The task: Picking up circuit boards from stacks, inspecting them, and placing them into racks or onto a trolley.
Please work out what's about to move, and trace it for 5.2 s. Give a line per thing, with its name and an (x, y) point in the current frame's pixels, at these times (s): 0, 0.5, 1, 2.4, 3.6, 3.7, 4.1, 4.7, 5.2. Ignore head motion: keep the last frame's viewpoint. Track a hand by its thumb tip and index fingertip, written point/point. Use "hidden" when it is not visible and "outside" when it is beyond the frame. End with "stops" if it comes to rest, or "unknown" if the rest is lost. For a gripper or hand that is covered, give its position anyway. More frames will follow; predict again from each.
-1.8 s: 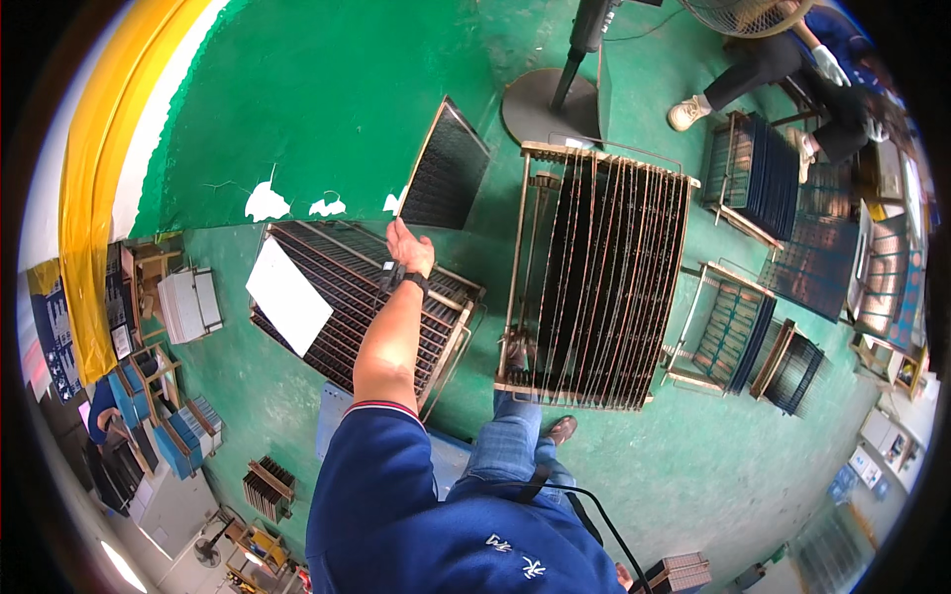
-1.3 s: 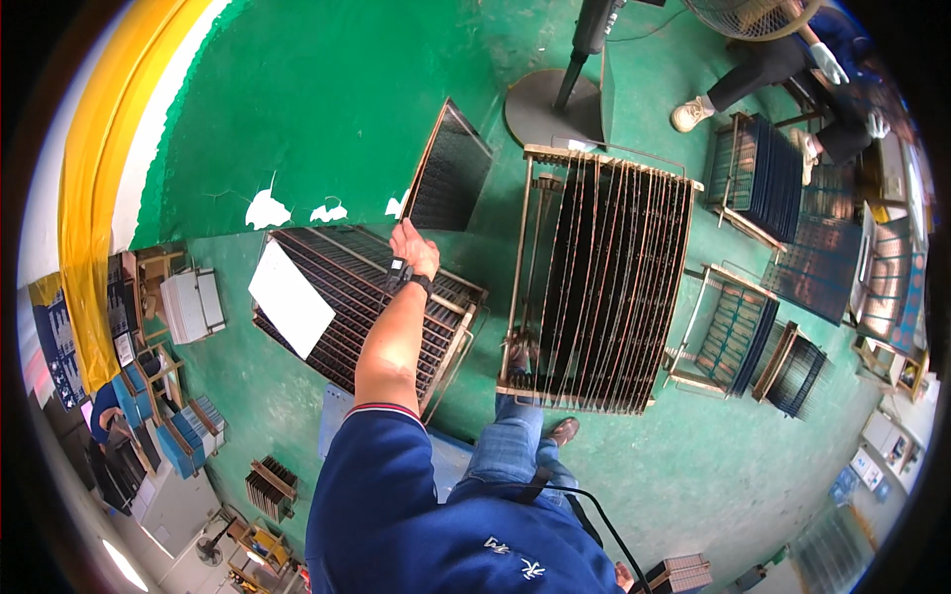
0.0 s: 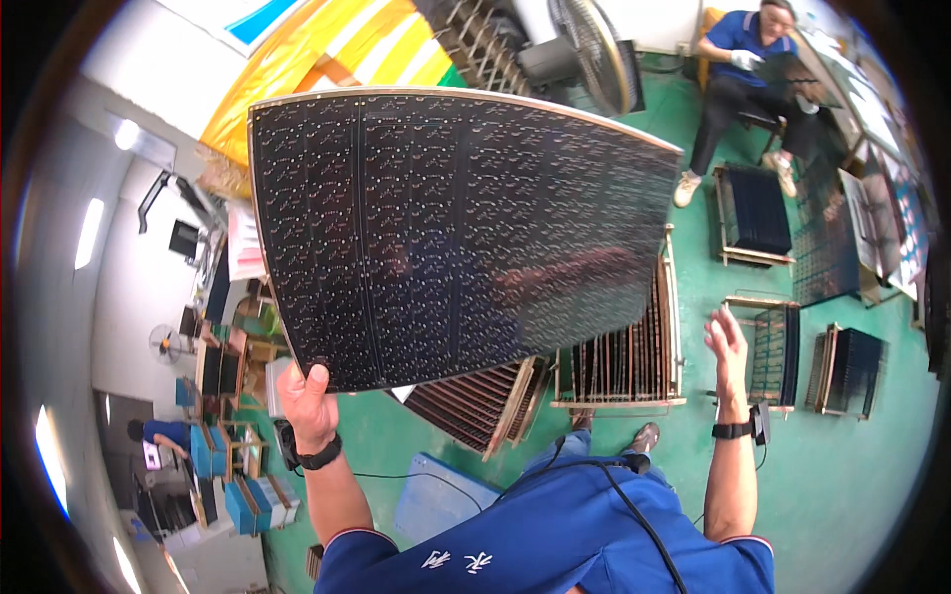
black circuit board: (461, 235) (761, 250) (885, 316) (879, 339) hidden hidden hidden hidden hidden
left hand: (319, 364)/(324, 341) (496, 265)/(511, 243) (644, 240)/(661, 235) (660, 382)/(681, 306) (740, 357)/(748, 263) (740, 359)/(749, 265) (722, 391)/(738, 273) (702, 401)/(712, 279) (687, 414)/(701, 294)
right hand: (717, 329)/(723, 311) (866, 435)/(878, 406) unknown

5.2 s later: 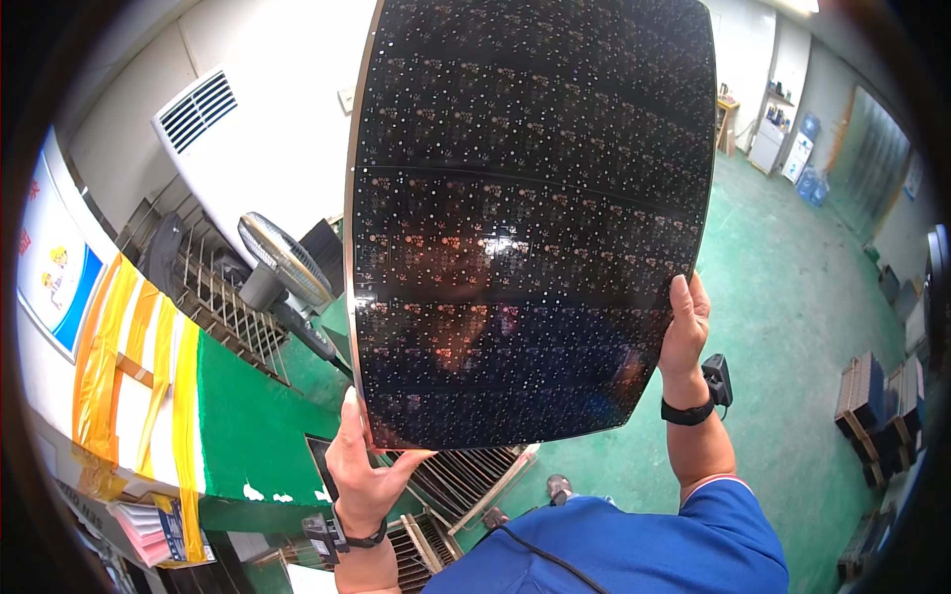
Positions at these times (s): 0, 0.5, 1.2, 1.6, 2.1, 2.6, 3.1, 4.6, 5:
black circuit board: (523, 215) (505, 259) (454, 253) (408, 256) (405, 238) (400, 244) (416, 249) (333, 375) (335, 372)
left hand: (434, 452)/(349, 391) (418, 485)/(353, 411) (361, 449)/(339, 410) (264, 423)/(251, 387) (248, 403)/(239, 375) (245, 413)/(236, 384) (230, 428)/(217, 398) (200, 555)/(176, 531) (204, 551)/(181, 526)
right hand: (681, 278)/(661, 250) (646, 288)/(627, 268) (635, 301)/(615, 280) (683, 278)/(678, 255) (678, 285)/(677, 262) (665, 293)/(662, 271) (639, 309)/(640, 284) (533, 400)/(533, 384) (531, 397)/(533, 381)

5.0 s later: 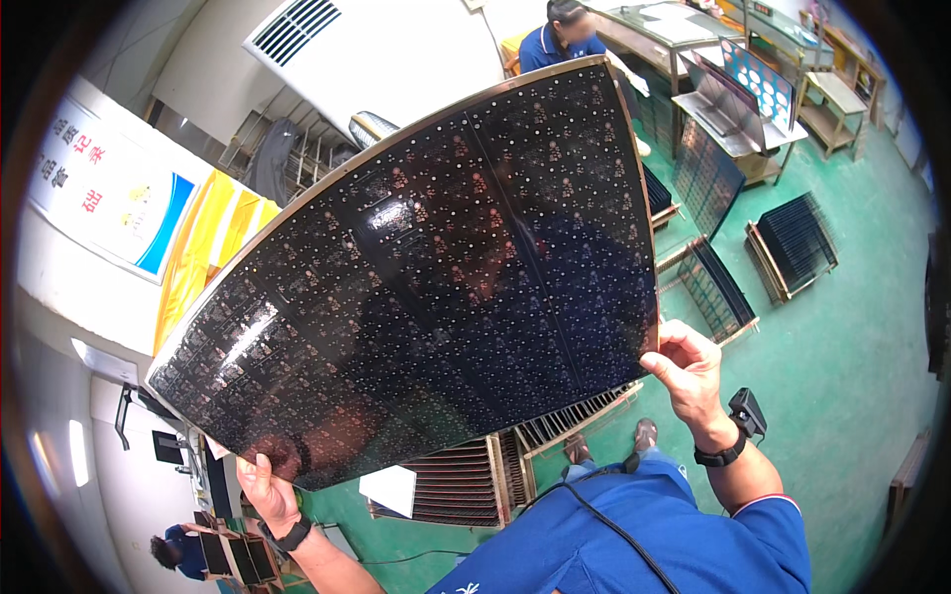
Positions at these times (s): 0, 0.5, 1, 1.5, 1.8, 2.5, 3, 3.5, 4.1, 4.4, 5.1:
black circuit board: (423, 294) (436, 298) (435, 304) (426, 275) (431, 262) (438, 310) (463, 341) (470, 342) (515, 257) (532, 238) (598, 260)
left hand: (261, 456)/(246, 430) (267, 448)/(251, 422) (273, 447)/(261, 422) (276, 441)/(265, 423) (290, 427)/(277, 407) (285, 444)/(274, 418) (300, 457)/(295, 429) (310, 453)/(305, 428) (416, 392)/(414, 370) (451, 363)/(455, 343) (493, 354)/(496, 342)
right hand: (643, 362)/(650, 344) (644, 362)/(649, 344) (647, 367)/(653, 350) (660, 347)/(666, 327) (670, 347)/(677, 324) (675, 374)/(681, 347) (682, 390)/(686, 360) (685, 390)/(685, 360) (739, 364)/(754, 343) (766, 373)/(781, 354) (782, 411)/(802, 361)

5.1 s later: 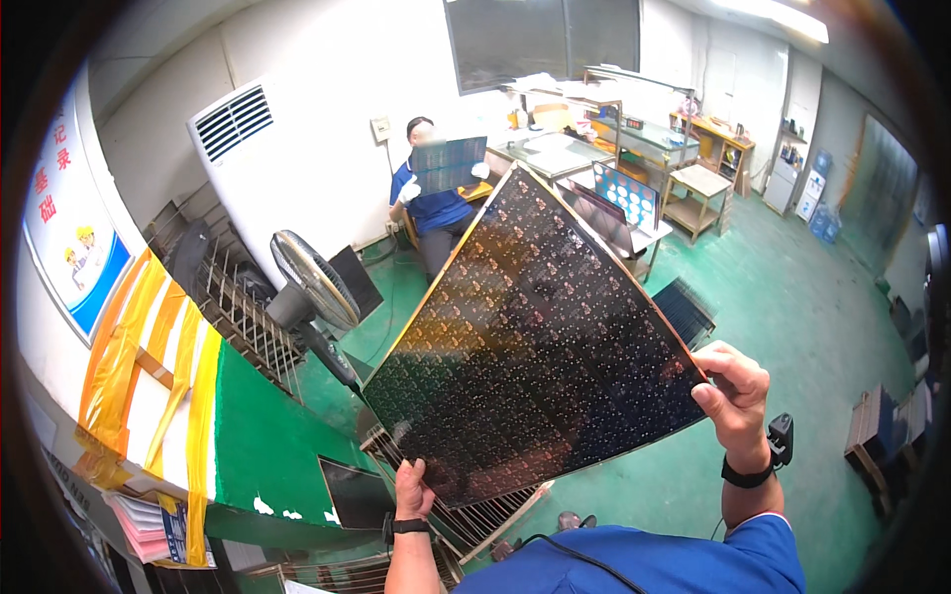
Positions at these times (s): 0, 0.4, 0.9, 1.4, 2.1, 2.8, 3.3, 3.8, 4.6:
black circuit board: (520, 356) (526, 357) (523, 358) (530, 370) (573, 442) (511, 378) (492, 382) (488, 384) (469, 395)
left hand: (423, 462)/(423, 451) (426, 458)/(430, 450) (430, 461)/(431, 450) (384, 469)/(360, 439) (355, 477)/(355, 473) (338, 452)/(344, 444) (333, 458)/(342, 447) (329, 461)/(340, 449) (310, 473)/(319, 466)
right hand: (690, 392)/(691, 361) (696, 404)/(698, 372) (695, 414)/(698, 384) (680, 389)/(675, 371) (720, 366)/(713, 365) (681, 344)/(669, 316) (659, 356)/(647, 327) (654, 364)/(642, 332) (657, 365)/(632, 328)

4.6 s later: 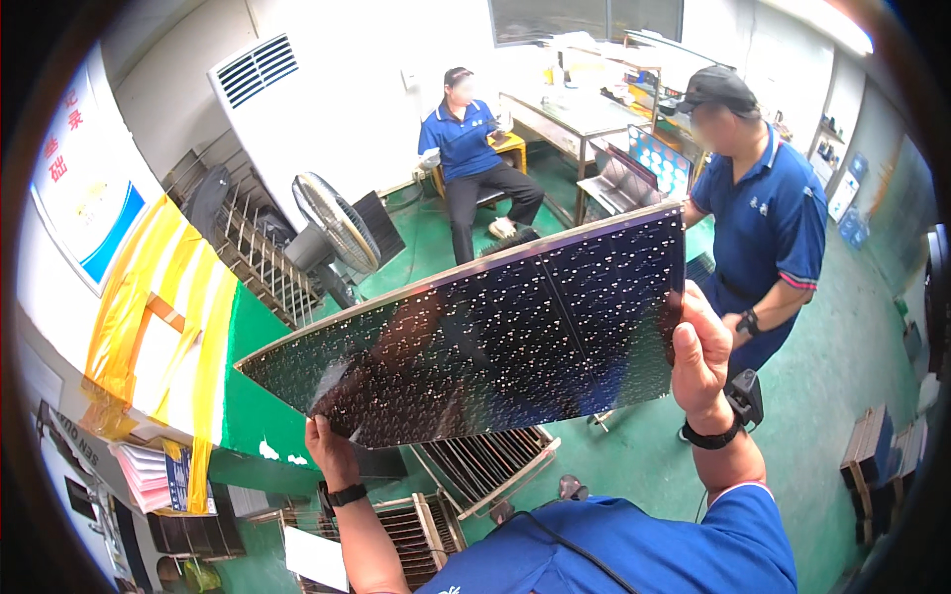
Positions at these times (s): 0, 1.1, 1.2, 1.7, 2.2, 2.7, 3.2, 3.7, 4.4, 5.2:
black circuit board: (483, 345) (419, 348) (418, 350) (422, 363) (248, 446) (333, 444) (363, 442) stops
left hand: (315, 417)/(325, 410) (249, 435)/(250, 423) (249, 436)/(249, 425) (251, 442)/(250, 428) (165, 518)/(158, 507) (315, 452)/(310, 455) (350, 449)/(346, 449) (452, 527)/(455, 524) (478, 524)/(480, 526) (673, 464)/(670, 465)
right hand: (682, 333)/(659, 290) (652, 297)/(641, 262) (648, 298)/(638, 264) (651, 307)/(642, 272) (592, 341)/(584, 325) (616, 457)/(618, 447) (630, 516)/(640, 509) (595, 503)/(602, 497) (664, 534)/(665, 523) outside

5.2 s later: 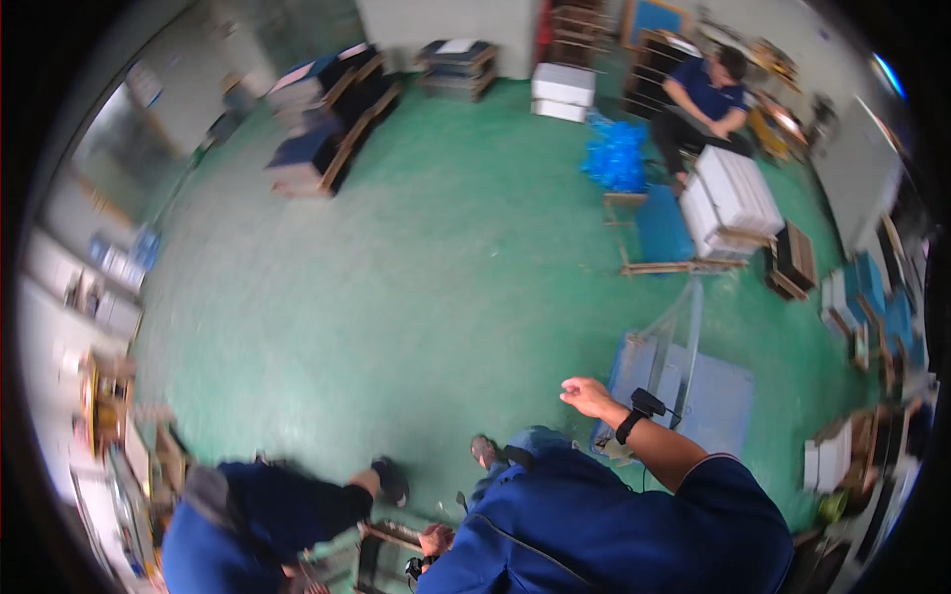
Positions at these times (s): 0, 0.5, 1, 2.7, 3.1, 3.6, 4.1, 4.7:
left hand: (442, 522)/(445, 524) (417, 404)/(420, 404) (625, 266)/(629, 262) (697, 315)/(692, 310) (676, 319)/(682, 315) (673, 324)/(681, 322) (676, 324)/(685, 325) (679, 315)/(688, 312)
right hand: (570, 395)/(575, 384) (688, 369)/(716, 345) (681, 378)/(683, 396) (655, 419)/(653, 427) (644, 425)/(642, 434) (642, 431)/(641, 442) (645, 430)/(643, 441) (651, 420)/(648, 430)

